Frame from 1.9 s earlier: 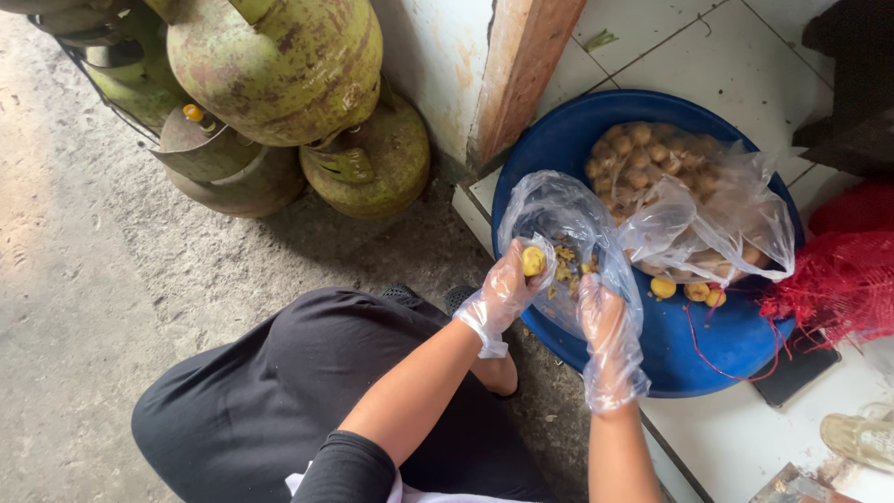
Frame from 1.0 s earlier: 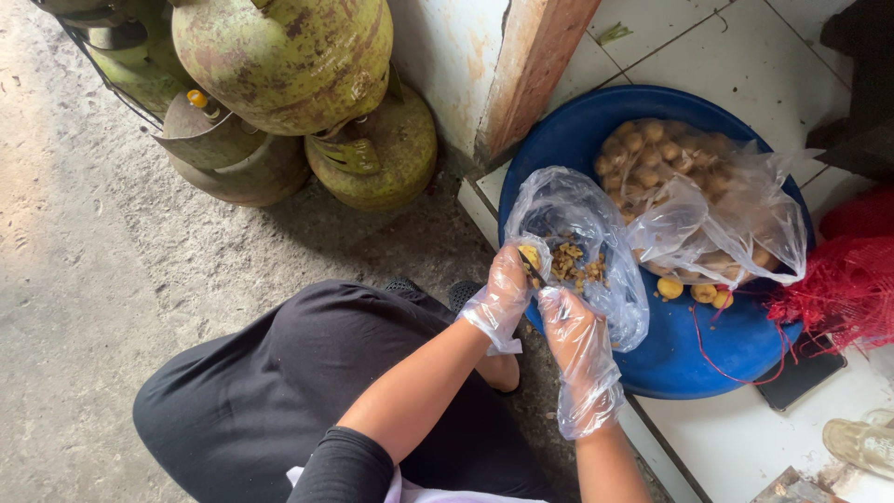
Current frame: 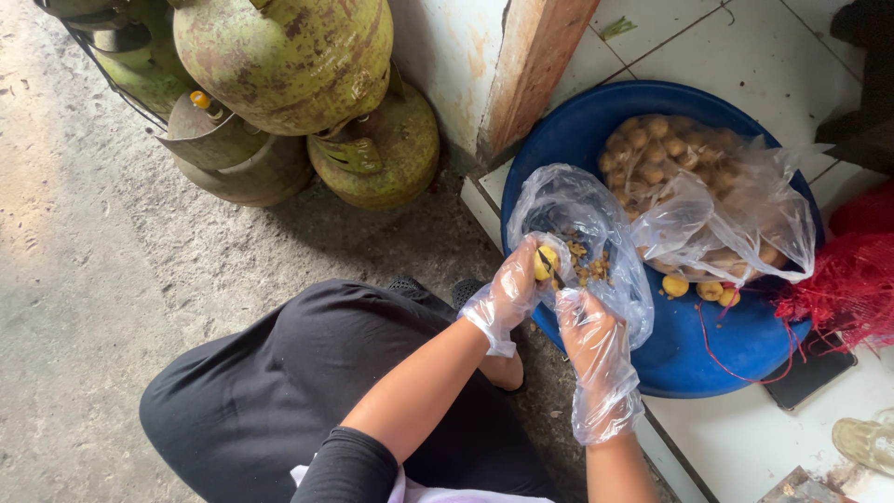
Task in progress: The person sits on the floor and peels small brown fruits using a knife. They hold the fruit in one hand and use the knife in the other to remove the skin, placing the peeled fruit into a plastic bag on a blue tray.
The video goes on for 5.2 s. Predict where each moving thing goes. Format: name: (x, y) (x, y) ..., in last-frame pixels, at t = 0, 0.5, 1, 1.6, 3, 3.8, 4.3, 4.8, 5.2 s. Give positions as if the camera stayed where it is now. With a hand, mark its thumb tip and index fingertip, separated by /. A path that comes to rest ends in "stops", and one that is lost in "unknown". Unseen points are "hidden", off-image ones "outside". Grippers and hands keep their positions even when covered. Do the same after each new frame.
small knife: (550, 270) (547, 273) (573, 276) (571, 271) (575, 274) (559, 266) (550, 267) (562, 272) (564, 263)
left hand: (528, 239)/(550, 250) (523, 241)/(542, 256) (538, 250)/(558, 259) (537, 250)/(556, 259) (531, 244)/(553, 249) (530, 252)/(542, 249) (522, 250)/(531, 256) (540, 270)/(539, 256) (532, 247)/(552, 256)
right hand: (563, 297)/(570, 295) (560, 300)/(567, 299) (577, 288)/(582, 291) (575, 287)/(579, 290) (582, 288)/(566, 312) (569, 287)/(561, 313) (560, 288)/(552, 314) (571, 288)/(565, 323) (574, 287)/(571, 310)

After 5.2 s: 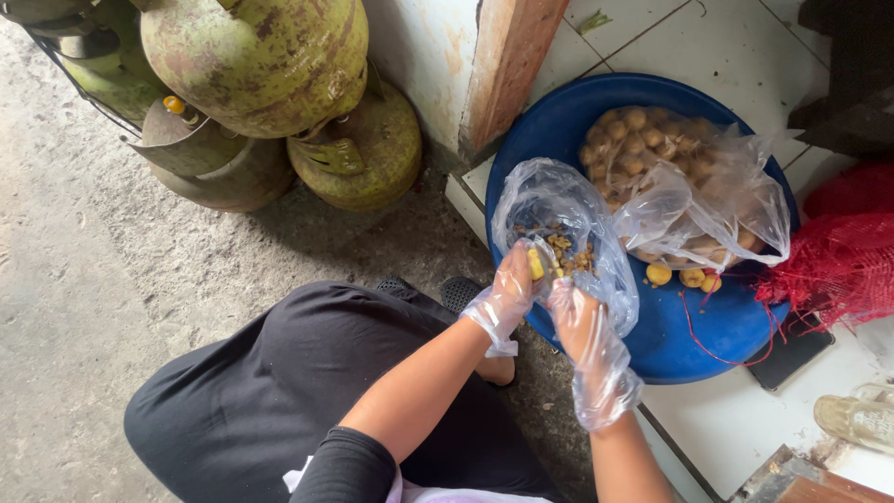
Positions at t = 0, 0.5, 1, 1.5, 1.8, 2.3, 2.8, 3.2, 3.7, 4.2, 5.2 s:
small knife: (550, 260) (555, 261) (562, 262) (568, 270) (560, 268) (579, 261) (540, 265) (537, 267) (537, 268) (594, 259) (537, 267)
left hand: (519, 244)/(540, 252) (524, 244)/(542, 249) (529, 246)/(543, 249) (520, 236)/(545, 244) (522, 232)/(543, 246) (521, 232)/(542, 231) (520, 240)/(539, 244) (518, 236)/(536, 244) (518, 237)/(536, 249) (534, 248)/(553, 255) (517, 251)/(539, 250)
right hand: (562, 283)/(559, 306) (564, 280)/(568, 299) (576, 278)/(574, 300) (576, 286)/(564, 296) (573, 288)/(561, 298) (590, 270)/(577, 291) (561, 289)/(561, 286) (554, 288)/(558, 289) (553, 289)/(557, 289) (587, 274)/(575, 292) (552, 291)/(557, 293)

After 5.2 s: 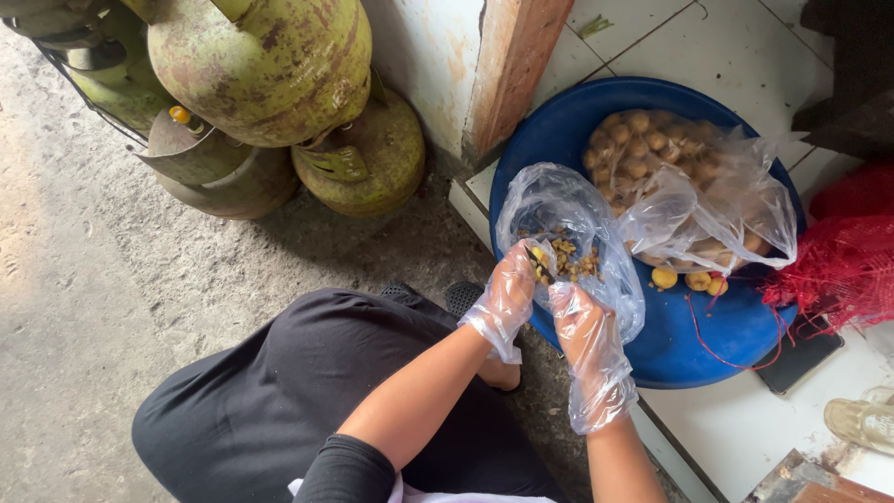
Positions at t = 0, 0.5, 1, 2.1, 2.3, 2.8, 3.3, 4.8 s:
small knife: (541, 265) (551, 262) (600, 263) (586, 261) (586, 262) (586, 257) (582, 239) (705, 247)
small peeled yellow fruit: (536, 257) (542, 267) (539, 255) (564, 273) (562, 265) (566, 262) (538, 248) (670, 277)
left hand: (521, 250)/(543, 248) (526, 248)/(547, 252) (527, 236)/(549, 240) (565, 266)/(556, 268) (560, 264)/(555, 272) (561, 252)/(569, 246) (531, 239)/(545, 240) (531, 238)/(539, 243)
right hand: (555, 290)/(561, 292) (558, 285)/(564, 294) (605, 270)/(585, 294) (573, 285)/(576, 289) (574, 289)/(578, 295) (586, 291)/(588, 294) (578, 265)/(580, 267) (688, 265)/(697, 271)

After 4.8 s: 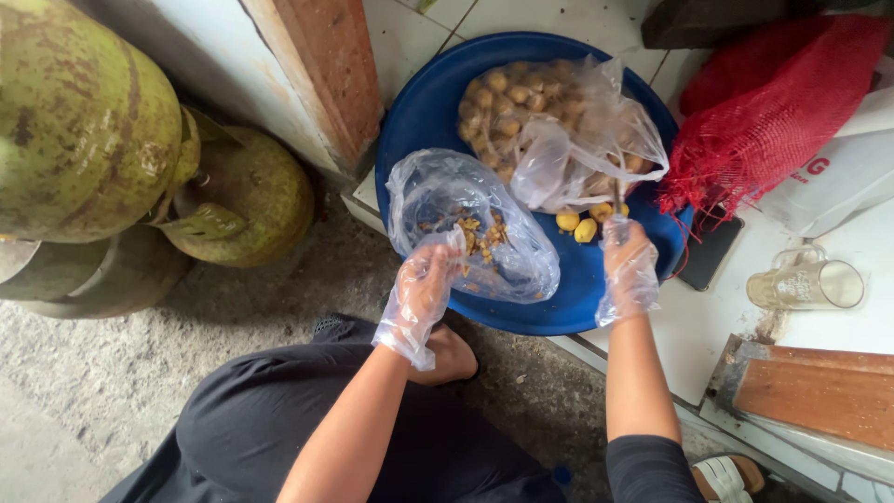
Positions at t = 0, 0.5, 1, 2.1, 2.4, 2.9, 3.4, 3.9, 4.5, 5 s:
small knife: (616, 200) hidden hidden hidden hidden hidden hidden hidden hidden (454, 258)
small brown fruit: hidden hidden hidden hidden (576, 182) (526, 169) (487, 306) (493, 271) (470, 274) (446, 277)
left hand: (443, 248)/(454, 250) (443, 246)/(443, 232) (437, 248)/(442, 240) (434, 248)/(435, 239) (435, 251)/(440, 242) (405, 267)/(393, 261) (417, 270)/(394, 266) (408, 268)/(392, 267) (420, 269)/(426, 269) (435, 280)/(459, 273)
right hand: (607, 221)/(617, 224) (614, 196)/(613, 198) (544, 167)/(545, 157) (542, 183)/(553, 183) (583, 178)/(581, 186) (520, 188)/(547, 155) (483, 304)/(492, 292) (492, 270)/(503, 257) (488, 287)/(495, 275) (451, 285)/(458, 268)

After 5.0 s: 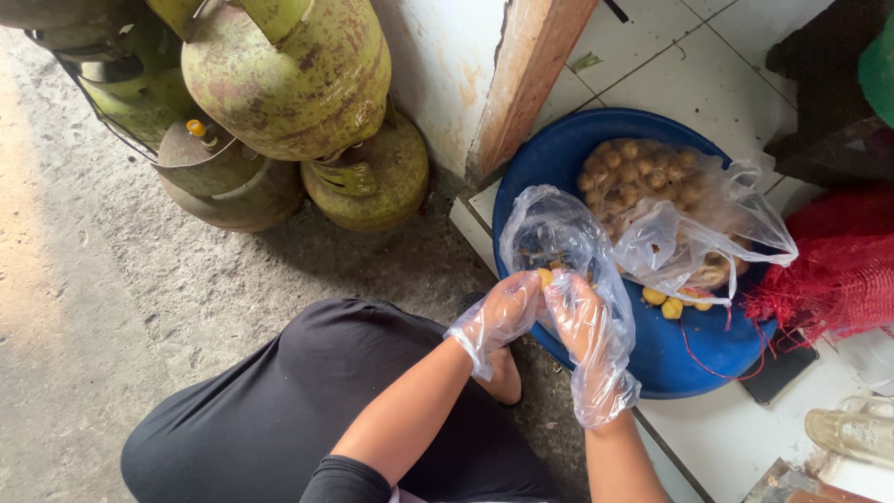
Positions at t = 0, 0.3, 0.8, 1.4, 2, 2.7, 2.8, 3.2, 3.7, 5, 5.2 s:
small knife: (559, 264) (560, 264) (577, 274) (530, 287) (530, 291) (554, 275) (554, 276) (553, 279) (553, 278) (532, 283) (561, 281)
small brown fruit: (543, 278) (540, 281) (526, 273) (515, 283) (523, 282) (548, 296) (546, 290) (525, 269) (536, 274) (525, 290) (538, 295)
left hand: (533, 278)/(552, 280) (530, 273)/(550, 278) (519, 261)/(537, 268) (511, 267)/(524, 282) (511, 263)/(527, 281) (534, 277)/(542, 291) (533, 277)/(544, 289) (512, 255)/(532, 264) (521, 268)/(541, 276) (517, 272)/(532, 282) (531, 273)/(543, 288)
right hand: (551, 286)/(556, 274) (555, 289)/(556, 277) (578, 284)/(559, 297) (545, 303)/(550, 298) (545, 311)/(549, 308) (561, 285)/(555, 300) (574, 283)/(564, 300) (562, 284)/(558, 300) (558, 288)/(550, 303) (547, 304)/(550, 311) (571, 294)/(561, 311)

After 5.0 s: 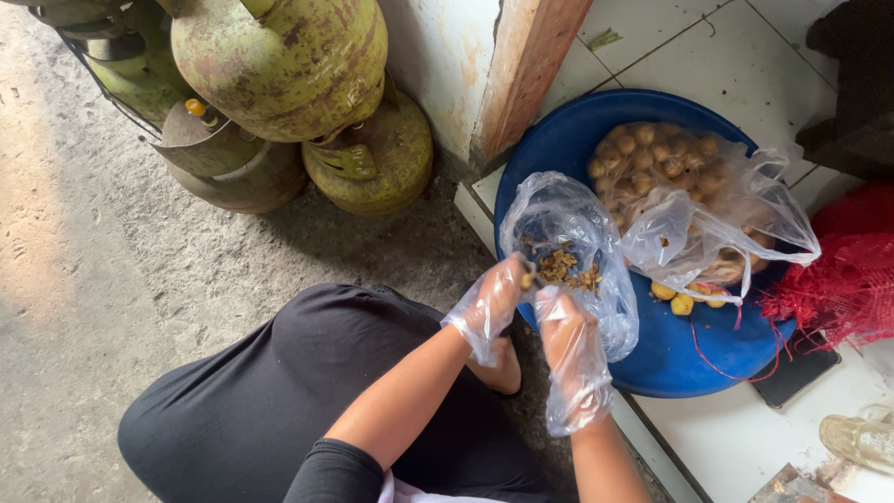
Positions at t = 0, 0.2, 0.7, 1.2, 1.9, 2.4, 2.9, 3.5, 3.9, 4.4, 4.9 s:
small knife: (532, 272) (562, 271) (547, 276) (562, 277) (542, 281) (533, 280) (518, 282) (516, 280) (546, 272) (525, 273) (530, 270)
left hand: (518, 261)/(533, 272) (532, 262)/(543, 279) (516, 253)/(537, 273) (530, 259)/(544, 273) (512, 249)/(534, 276) (504, 243)/(525, 273) (508, 250)/(527, 280) (505, 254)/(523, 276) (517, 263)/(536, 281) stops
right hand: (546, 295)/(550, 302) (571, 285)/(561, 302) (562, 292)/(549, 310) (572, 288)/(555, 307) (555, 291)/(545, 302) (547, 301)/(550, 302) (536, 307)/(539, 303) (535, 304)/(538, 306) (550, 286)/(550, 299) (540, 296)/(547, 309) (540, 294)/(547, 307)

